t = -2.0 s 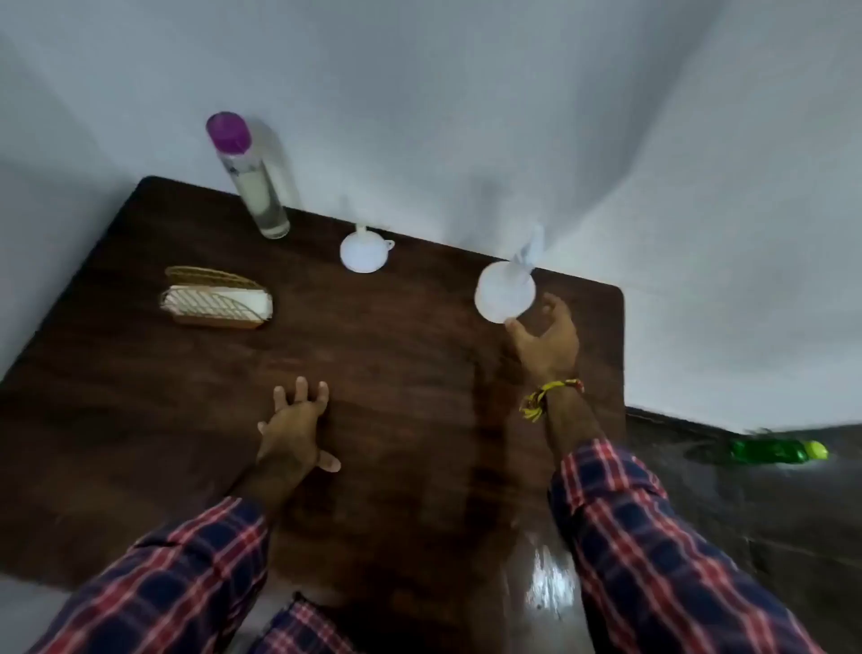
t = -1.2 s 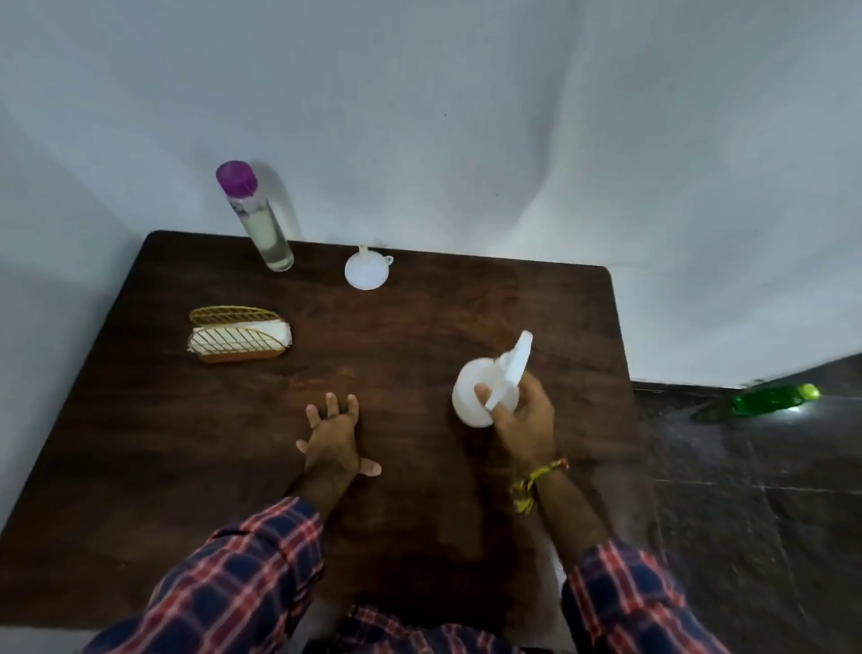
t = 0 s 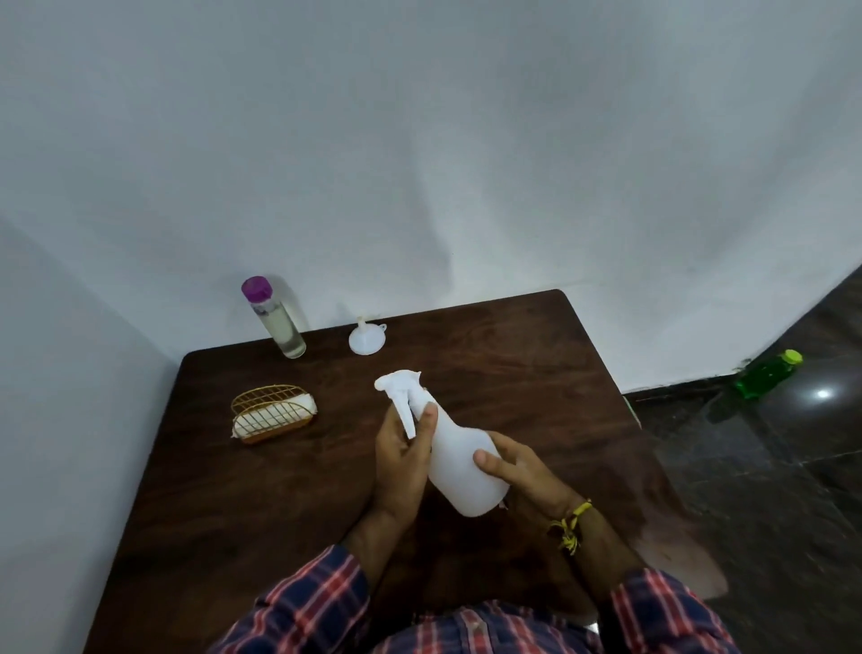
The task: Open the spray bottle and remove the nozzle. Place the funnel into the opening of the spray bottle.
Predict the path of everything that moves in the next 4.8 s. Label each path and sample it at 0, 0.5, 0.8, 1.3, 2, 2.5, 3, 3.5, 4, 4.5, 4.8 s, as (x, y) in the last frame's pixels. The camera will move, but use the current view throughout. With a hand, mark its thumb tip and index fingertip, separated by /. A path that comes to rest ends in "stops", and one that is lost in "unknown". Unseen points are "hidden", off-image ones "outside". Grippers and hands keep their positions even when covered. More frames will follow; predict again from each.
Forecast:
white spray bottle body: (462, 465) (445, 451) (439, 437) (438, 437) (440, 436) (454, 410) (503, 453) (486, 437) (489, 439) (482, 442) (482, 442)
white trigger nozzle with tube: (401, 388) (367, 390) (355, 375) (351, 372) (372, 340) (348, 343) (245, 306) (283, 440) (294, 484) (309, 478) (309, 478)
left hand: (432, 407)/(424, 391) (399, 392)/(403, 392) (387, 381)/(393, 379) (385, 378)/(391, 376) (407, 356)/(406, 351) (391, 348)/(384, 345) (301, 298)/(298, 305) (312, 431)/(307, 445) (320, 473)/(307, 493) (341, 494)/(295, 503) (301, 509)/(255, 509)
right hand: (470, 453)/(460, 436) (433, 470)/(453, 419) (443, 430)/(448, 417) (454, 430)/(437, 431) (462, 442)/(461, 410) (425, 445)/(469, 377) (480, 487)/(519, 428) (467, 467)/(502, 419) (469, 469)/(514, 427) (452, 487)/(508, 492) (405, 487)/(430, 488)

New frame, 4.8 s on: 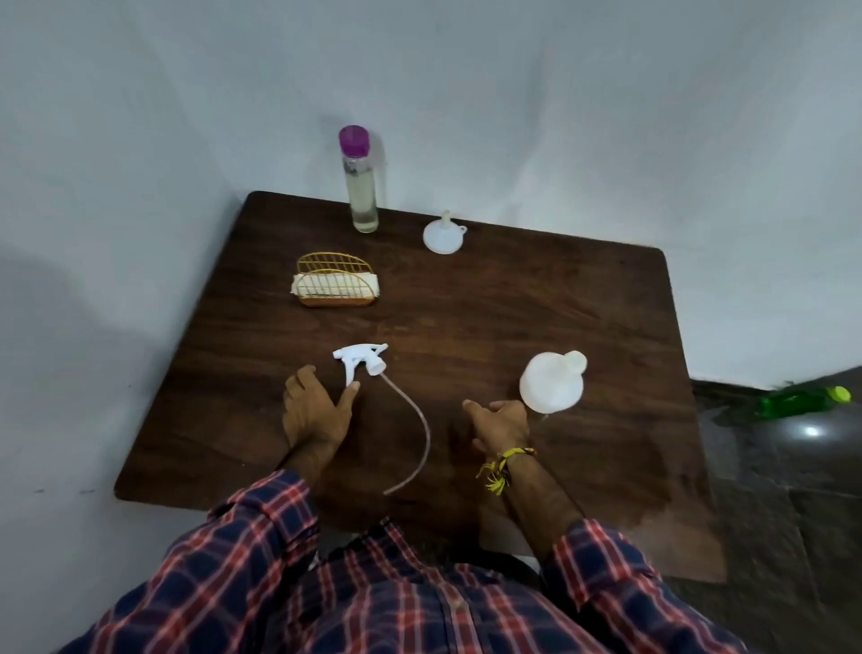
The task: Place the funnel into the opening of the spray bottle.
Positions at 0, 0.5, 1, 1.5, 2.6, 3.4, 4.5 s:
white plastic funnel: (443, 236) (443, 236) (443, 236) (443, 236) (443, 236) (446, 231) (652, 335)
tall clear bottle: (361, 191) (361, 191) (365, 191) (393, 223) (431, 365) stops
purple bottle cap: (354, 140) (354, 140) (358, 144) (395, 175) (440, 331) stops
left hand: (357, 385)/(312, 370) (325, 412)/(282, 346) (324, 413)/(283, 347) (323, 413)/(282, 344) (332, 334)/(317, 323) (338, 343)/(321, 329) (572, 389)/(557, 325)
right hand: (462, 399)/(483, 406) (391, 280)/(400, 276) (340, 188)/(376, 169) (376, 208)/(401, 197) (467, 313)/(467, 279) (450, 215)/(456, 218) (657, 325)/(636, 341)

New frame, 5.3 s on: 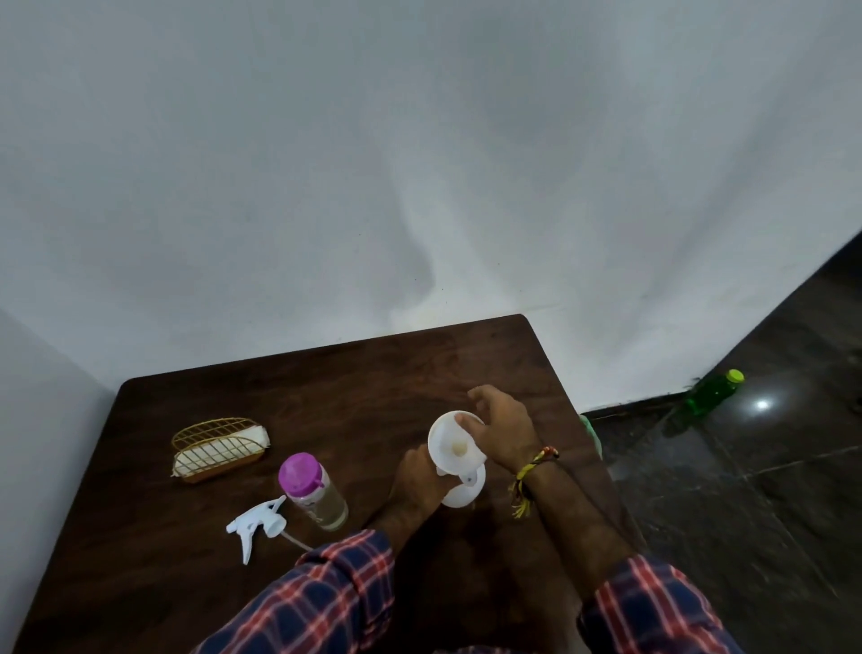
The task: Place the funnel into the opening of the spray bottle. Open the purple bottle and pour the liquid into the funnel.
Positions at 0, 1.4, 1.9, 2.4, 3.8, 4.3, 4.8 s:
tall clear bottle: (322, 504) (348, 504) (378, 467) (380, 477) (446, 525) (492, 533) (535, 457)
purple bottle cap: (300, 475) (321, 444) (345, 409) (349, 432) (345, 505) (349, 511) (352, 517)
left hand: (465, 466)/(446, 446) (339, 457)/(323, 413) (354, 415)/(325, 380) (342, 420)/(338, 375) (370, 515)/(347, 490) (426, 521)/(388, 439) (498, 466)/(462, 404)
right hand: (457, 415)/(470, 395) (319, 491)/(322, 462) (339, 453)/(362, 423) (340, 473)/(363, 440) (412, 537)/(433, 501) (467, 538)/(486, 503) (513, 475)/(543, 439)

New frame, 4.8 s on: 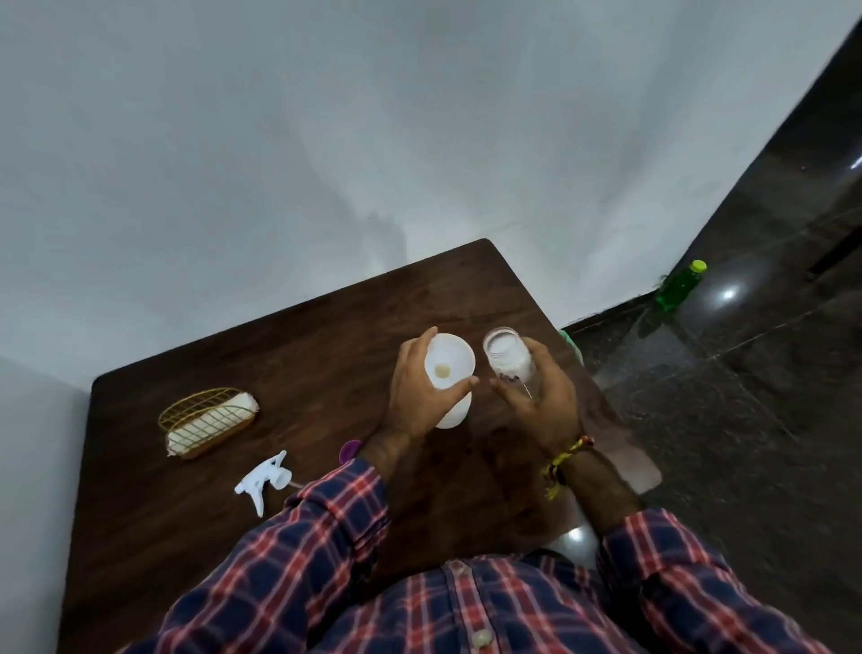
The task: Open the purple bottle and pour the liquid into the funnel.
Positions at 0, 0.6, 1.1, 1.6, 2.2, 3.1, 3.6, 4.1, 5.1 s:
tall clear bottle: (513, 365) (519, 353) (530, 352) (531, 347) (534, 345) stops
right hand: (492, 382)/(515, 344) (495, 370)/(498, 325) (496, 373)/(498, 328) (498, 369)/(494, 325) (506, 370)/(494, 326) (507, 367)/(493, 324) (511, 367)/(492, 323) stops

